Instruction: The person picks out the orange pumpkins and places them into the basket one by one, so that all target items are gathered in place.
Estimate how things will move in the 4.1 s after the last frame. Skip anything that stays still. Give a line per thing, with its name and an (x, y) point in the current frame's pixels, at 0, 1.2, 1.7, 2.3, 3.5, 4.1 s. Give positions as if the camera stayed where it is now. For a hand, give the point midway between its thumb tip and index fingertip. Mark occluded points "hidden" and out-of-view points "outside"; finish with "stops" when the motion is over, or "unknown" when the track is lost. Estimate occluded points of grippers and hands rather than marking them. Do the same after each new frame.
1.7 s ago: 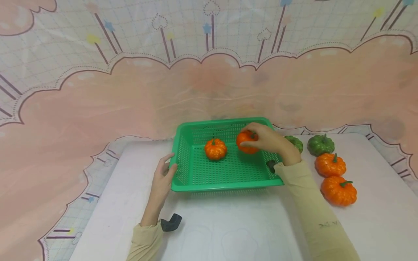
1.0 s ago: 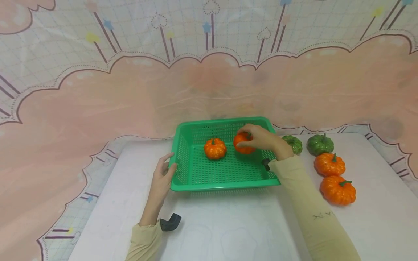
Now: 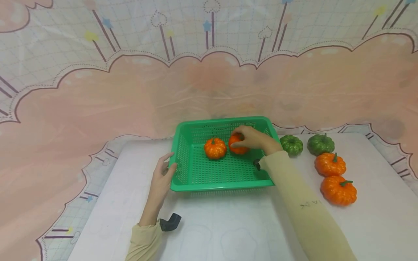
right hand: (226, 141) (224, 143) (223, 143) (222, 141) (232, 141) (240, 144)

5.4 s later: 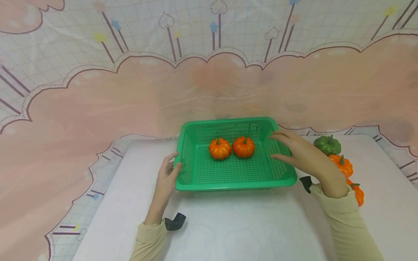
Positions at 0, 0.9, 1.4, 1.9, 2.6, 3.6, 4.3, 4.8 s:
right hand: (265, 148) (283, 154) (294, 156) (304, 161) (318, 169) (322, 179) (323, 184) (326, 189)

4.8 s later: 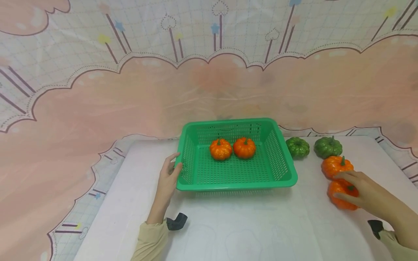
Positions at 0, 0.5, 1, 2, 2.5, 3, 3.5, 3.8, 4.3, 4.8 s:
large orange pumpkin: (345, 195) (344, 194) (341, 193) (326, 176) (318, 170) (317, 163) (314, 159) (310, 156) (301, 153) (290, 153)
right hand: (328, 190) (327, 193) (325, 193) (311, 177) (304, 170) (301, 166) (298, 160) (294, 158) (284, 155) (275, 156)

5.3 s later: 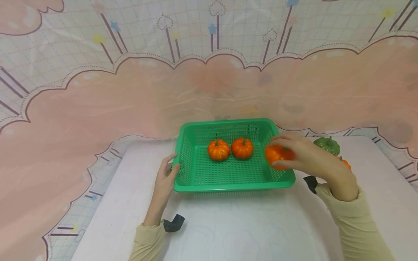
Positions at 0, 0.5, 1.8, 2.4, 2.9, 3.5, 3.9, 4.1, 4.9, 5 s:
large orange pumpkin: (280, 155) (270, 156) (254, 160) (248, 159) (242, 159) (237, 159) (234, 159) (232, 160) (227, 163) (227, 163)
right hand: (266, 158) (255, 158) (240, 162) (234, 162) (228, 162) (223, 160) (220, 160) (218, 161) (213, 165) (213, 165)

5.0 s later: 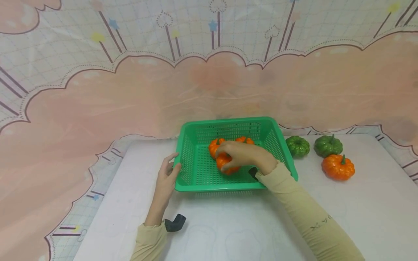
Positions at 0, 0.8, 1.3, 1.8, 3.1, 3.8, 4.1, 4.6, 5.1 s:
right hand: (215, 164) (213, 167) (213, 170) (214, 169) (213, 165) (220, 161) (225, 158) (234, 154) (243, 154)

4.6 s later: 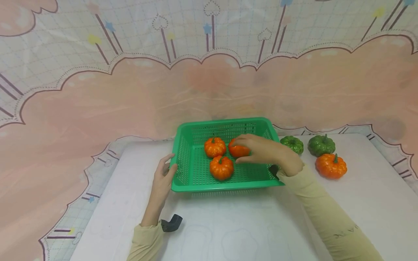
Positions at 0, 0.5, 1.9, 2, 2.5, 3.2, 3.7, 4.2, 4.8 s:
right hand: (230, 154) (239, 154) (259, 152) (260, 152) (267, 153) (277, 153) (288, 156) (296, 159) (306, 161)

